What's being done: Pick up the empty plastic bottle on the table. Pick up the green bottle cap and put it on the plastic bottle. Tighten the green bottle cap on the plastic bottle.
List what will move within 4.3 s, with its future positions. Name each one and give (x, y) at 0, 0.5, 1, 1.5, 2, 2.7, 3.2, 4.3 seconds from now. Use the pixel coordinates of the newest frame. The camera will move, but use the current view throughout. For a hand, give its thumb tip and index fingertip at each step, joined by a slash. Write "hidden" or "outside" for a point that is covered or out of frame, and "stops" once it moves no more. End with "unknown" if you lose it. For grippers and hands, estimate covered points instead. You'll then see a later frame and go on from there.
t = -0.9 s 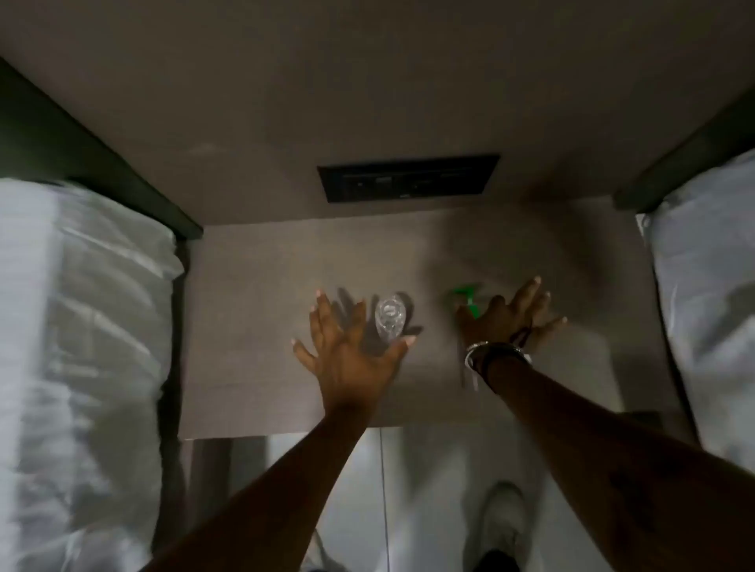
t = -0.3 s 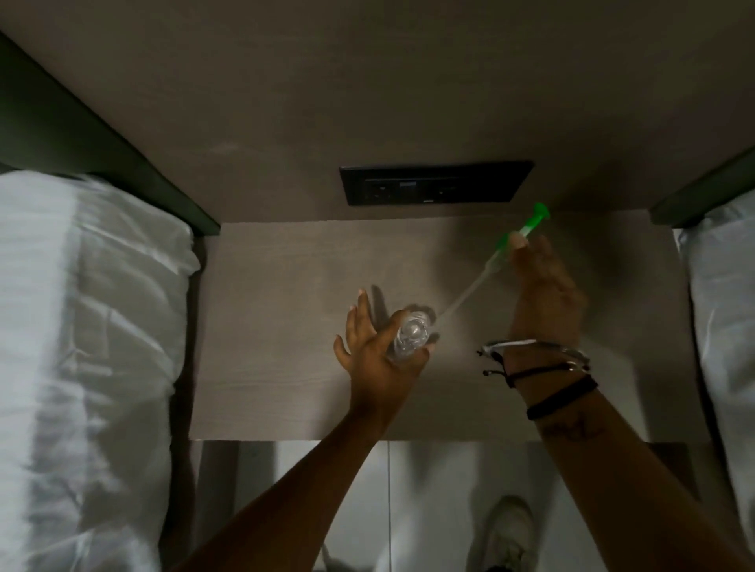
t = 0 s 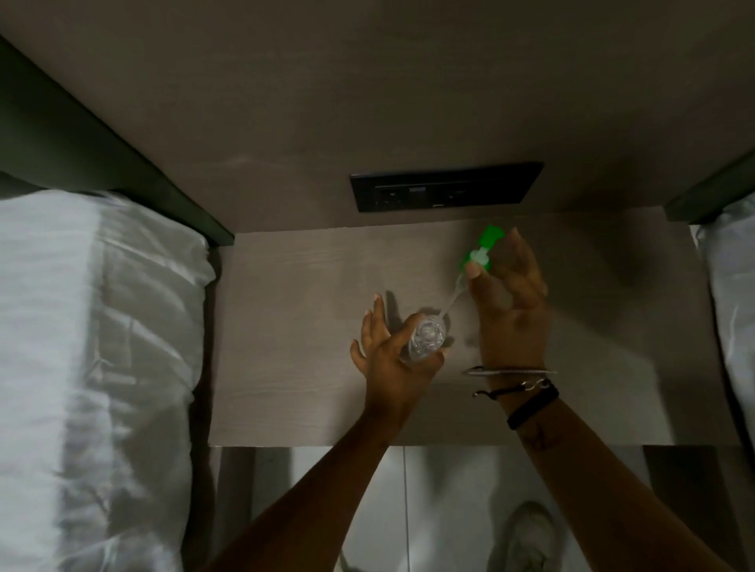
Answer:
green pump cap with tube: (480, 254) (433, 329) (425, 328) (432, 326) (434, 329) (426, 323) (431, 317) (431, 318)
left hand: (448, 351)/(424, 309) (442, 356)/(423, 317) (439, 346)/(422, 329) (427, 338)/(427, 315) (445, 347)/(422, 305) (433, 339)/(424, 338) (435, 341)/(429, 311) (427, 348)/(435, 310)
right hand: (468, 264)/(478, 248) (426, 348)/(437, 330) (420, 348)/(431, 316) (403, 347)/(427, 297) (425, 343)/(426, 313) (413, 335)/(430, 321) (414, 336)/(428, 318) (430, 321)/(443, 308)

